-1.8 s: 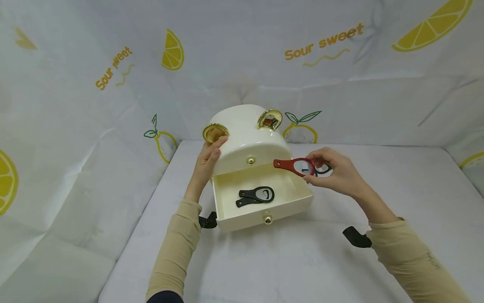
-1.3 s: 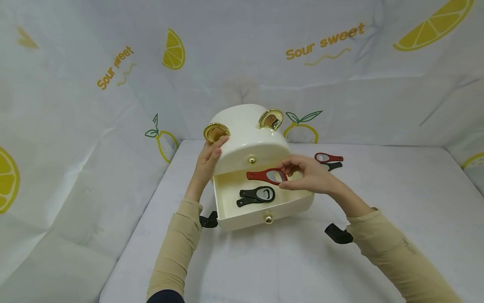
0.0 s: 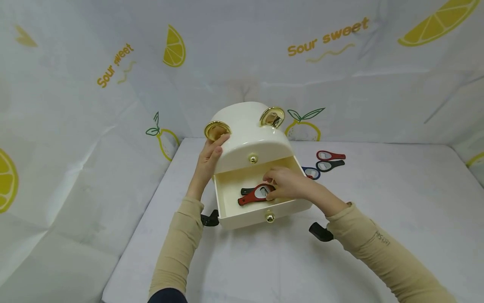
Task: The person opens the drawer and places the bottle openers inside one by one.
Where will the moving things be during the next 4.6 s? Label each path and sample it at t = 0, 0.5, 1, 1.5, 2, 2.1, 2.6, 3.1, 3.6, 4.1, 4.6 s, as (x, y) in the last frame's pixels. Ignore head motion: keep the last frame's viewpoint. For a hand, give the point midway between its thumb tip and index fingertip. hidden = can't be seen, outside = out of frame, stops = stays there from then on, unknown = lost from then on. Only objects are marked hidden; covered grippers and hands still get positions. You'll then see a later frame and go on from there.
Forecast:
cream rectangular drawer with gold knob: (265, 198) (265, 198) (265, 198) (265, 198) (265, 198) (265, 198) (264, 198) (264, 196) (259, 183) (254, 175) (254, 172)
right hand: (271, 191) (270, 189) (276, 189) (285, 204) (280, 224) (278, 224) (277, 222) (278, 218) (268, 199) (261, 184) (261, 179)

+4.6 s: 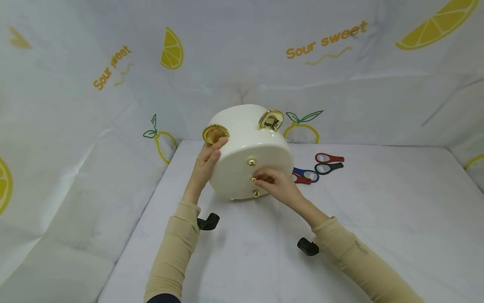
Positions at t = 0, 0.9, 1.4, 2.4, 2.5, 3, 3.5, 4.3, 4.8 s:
cream curved drawer with gold knob: (254, 193) (254, 193) (253, 193) (255, 194) (256, 195) (257, 198) (259, 202) (262, 207) (262, 208)
right hand: (259, 182) (262, 194) (261, 196) (263, 202) (263, 205) (265, 210) (269, 217) (273, 228) (274, 229)

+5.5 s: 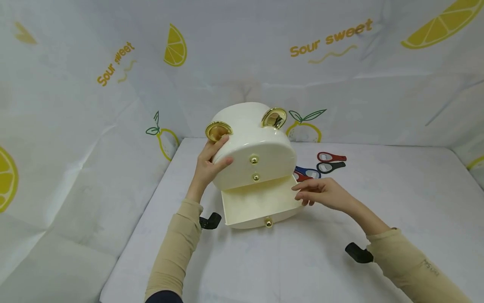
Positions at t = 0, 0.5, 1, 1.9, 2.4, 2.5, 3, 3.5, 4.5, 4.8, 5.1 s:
red bottle opener: (302, 178) (302, 178) (302, 178) (302, 179) (302, 180) (303, 180) (310, 179) (314, 178) (268, 193) (263, 200) (259, 202)
right hand: (302, 195) (312, 173) (308, 175) (311, 183) (313, 184) (314, 184) (325, 183) (331, 184) (284, 196) (278, 202) (274, 204)

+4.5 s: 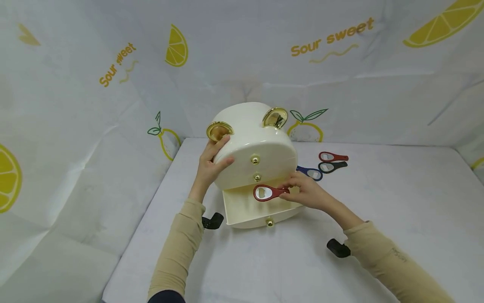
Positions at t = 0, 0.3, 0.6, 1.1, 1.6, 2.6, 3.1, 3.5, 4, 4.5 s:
red bottle opener: (269, 193) (264, 200) (261, 202) (259, 205) (258, 205) (261, 207) stops
right hand: (286, 196) (279, 201) (275, 203) (273, 206) (275, 204) (275, 204) (297, 189) (317, 173) (328, 167) (325, 172)

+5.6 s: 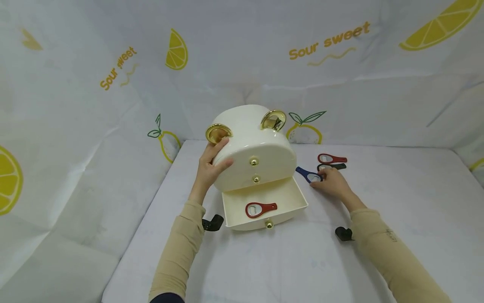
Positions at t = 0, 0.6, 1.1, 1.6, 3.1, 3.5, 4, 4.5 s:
blue bottle opener: (310, 175) (318, 174) (316, 177) (298, 184) (262, 204) (262, 204) (259, 205) (258, 207)
right hand: (322, 179) (330, 179) (331, 182) (313, 188) (276, 206) (276, 207) (272, 207) (270, 205)

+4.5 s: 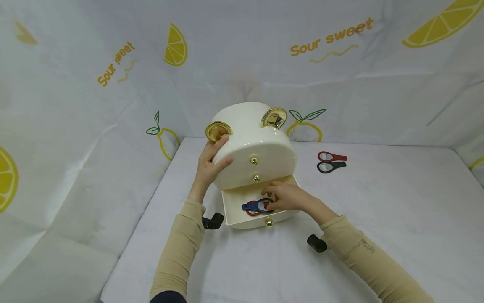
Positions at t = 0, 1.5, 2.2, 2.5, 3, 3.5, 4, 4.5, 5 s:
black bottle opener: (330, 167) (330, 167) (330, 167) (331, 167) (330, 170) (331, 174) (332, 178) (337, 174) (315, 177)
right hand: (270, 204) (319, 169) (342, 165) (346, 164) (347, 172) (347, 181) (349, 184) (356, 181) (334, 183)

